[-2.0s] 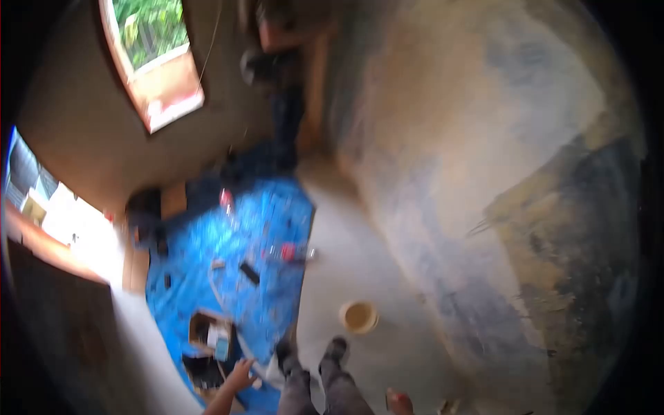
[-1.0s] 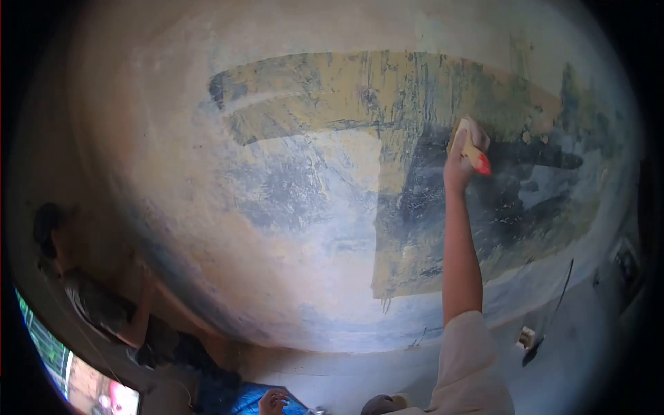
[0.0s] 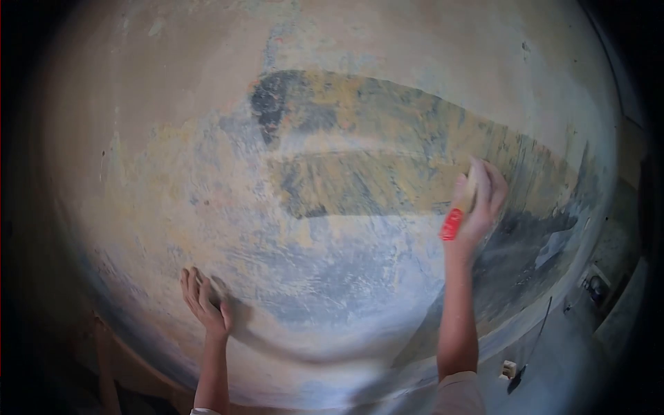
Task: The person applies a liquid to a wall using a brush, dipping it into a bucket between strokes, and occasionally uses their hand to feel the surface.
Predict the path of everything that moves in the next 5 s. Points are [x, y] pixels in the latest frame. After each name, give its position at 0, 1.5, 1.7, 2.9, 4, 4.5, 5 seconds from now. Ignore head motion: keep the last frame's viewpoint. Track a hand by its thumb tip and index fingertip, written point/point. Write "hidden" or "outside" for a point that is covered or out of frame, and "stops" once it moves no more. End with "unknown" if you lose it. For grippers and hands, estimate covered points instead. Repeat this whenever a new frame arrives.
wide wooden paintbrush with red handle tip: [464, 199] [363, 164] [363, 165] [368, 176] [240, 279] [302, 95] [251, 245]
left hand: [222, 299]/[205, 277] [215, 303]/[205, 280] [215, 303]/[206, 280] [214, 302]/[207, 280] [213, 300]/[204, 281] [175, 229]/[168, 206] [151, 180]/[145, 149]
right hand: [466, 176]/[476, 157] [337, 146]/[348, 117] [340, 143]/[347, 119] [338, 144]/[346, 117] [237, 247]/[223, 228] [247, 91]/[245, 71] [231, 202]/[221, 192]

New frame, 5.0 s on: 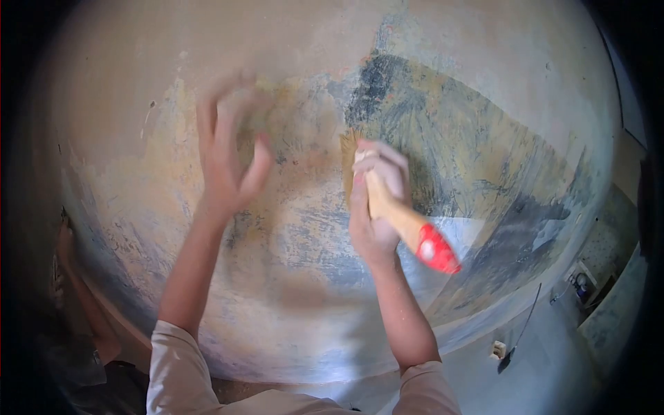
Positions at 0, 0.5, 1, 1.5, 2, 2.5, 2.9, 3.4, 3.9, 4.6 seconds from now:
wide wooden paintbrush with red handle tip: [388, 202] [410, 174] [399, 259] [510, 241] [341, 281] [496, 258] [331, 293] [342, 306] [419, 356] [405, 370]
left hand: [257, 131]/[261, 95] [279, 21]/outside [305, 16]/outside [270, 5]/outside [258, 9]/outside [249, 44]/[260, 5] [245, 42]/[251, 3] [244, 41]/[246, 3] unknown
right hand: [363, 162]/[361, 152] [382, 141]/[386, 133] [385, 234]/[393, 233] [503, 225]/[512, 218] [340, 259]/[350, 222] [491, 241]/[496, 233] [330, 265]/[336, 251] [329, 291]/[328, 284] [409, 351]/[409, 347] [404, 361]/[399, 357]

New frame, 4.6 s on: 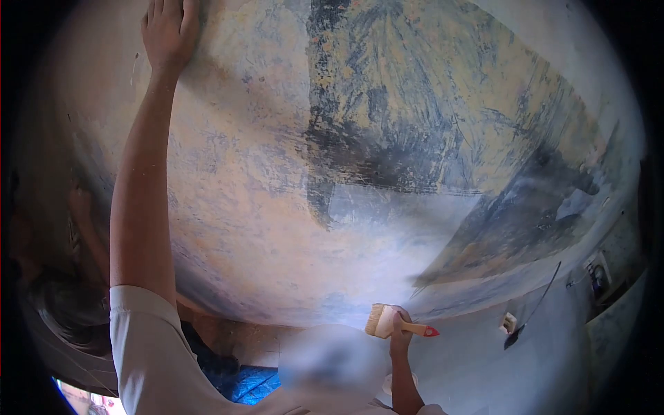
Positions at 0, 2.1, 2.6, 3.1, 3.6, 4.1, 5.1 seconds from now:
wide wooden paintbrush with red handle tip: [397, 325] [387, 326] [359, 315] [377, 281] [367, 227] [488, 239] [328, 252]
right hand: [397, 314]/[394, 309] [388, 316]/[382, 312] [369, 307]/[355, 297] [375, 273]/[363, 274] [357, 220]/[364, 203] [481, 227]/[493, 225] [322, 237]/[337, 228]

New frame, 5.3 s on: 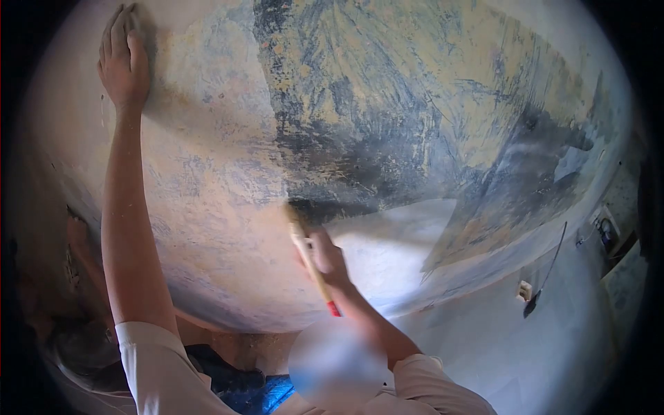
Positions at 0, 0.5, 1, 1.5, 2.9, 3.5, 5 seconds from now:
wide wooden paintbrush with red handle tip: [309, 257] [436, 244] [440, 233] [379, 253] [430, 249] [453, 327] [461, 288]
right hand: [296, 255]/[304, 240] [432, 226]/[441, 221] [432, 223]/[438, 219] [368, 239]/[378, 236] [421, 239]/[432, 233] [457, 322]/[446, 324] [478, 294]/[469, 281]

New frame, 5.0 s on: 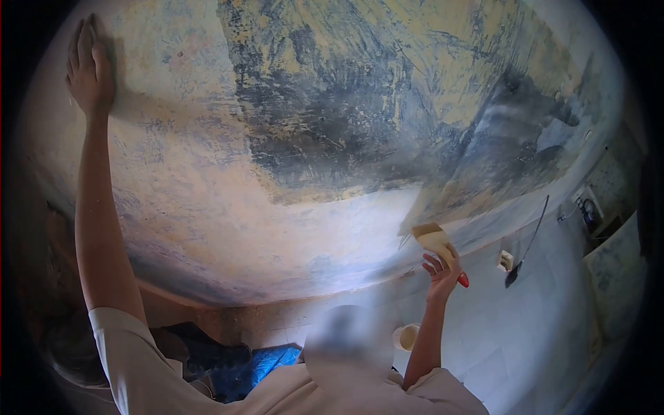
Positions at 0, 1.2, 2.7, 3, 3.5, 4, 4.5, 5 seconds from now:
wide wooden paintbrush with red handle tip: [440, 251] [434, 250] [448, 222] [411, 214] [415, 214] [334, 235] [436, 217] [293, 237]
right hand: [459, 257]/[448, 244] [449, 255]/[445, 246] [446, 245]/[454, 230] [407, 232]/[417, 213] [421, 235]/[423, 218] [343, 266]/[345, 243] [426, 239]/[437, 224] [305, 267]/[313, 240]

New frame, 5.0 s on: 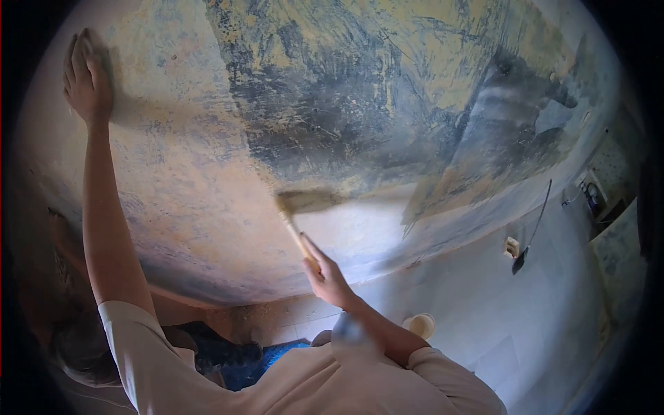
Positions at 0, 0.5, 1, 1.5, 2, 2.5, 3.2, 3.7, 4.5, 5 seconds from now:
wide wooden paintbrush with red handle tip: [295, 228] [409, 213] [265, 237] [416, 193] [337, 219] [392, 211] [452, 216] [381, 210] [356, 282] [376, 219]
left hand: [90, 52]/[85, 29] [90, 55]/[87, 31] [88, 55]/[85, 31] [89, 68]/[83, 53] [91, 63]/[82, 45] [90, 65]/[81, 46] [92, 63]/[80, 45] stops
right hand: [308, 257]/[314, 229] [399, 234]/[413, 218] [277, 270]/[272, 244] [417, 215]/[429, 197] [313, 244]/[336, 224] [407, 223]/[416, 207] [445, 217]/[455, 214] [385, 255]/[387, 247] [356, 294]/[360, 304] [371, 234]/[369, 248]

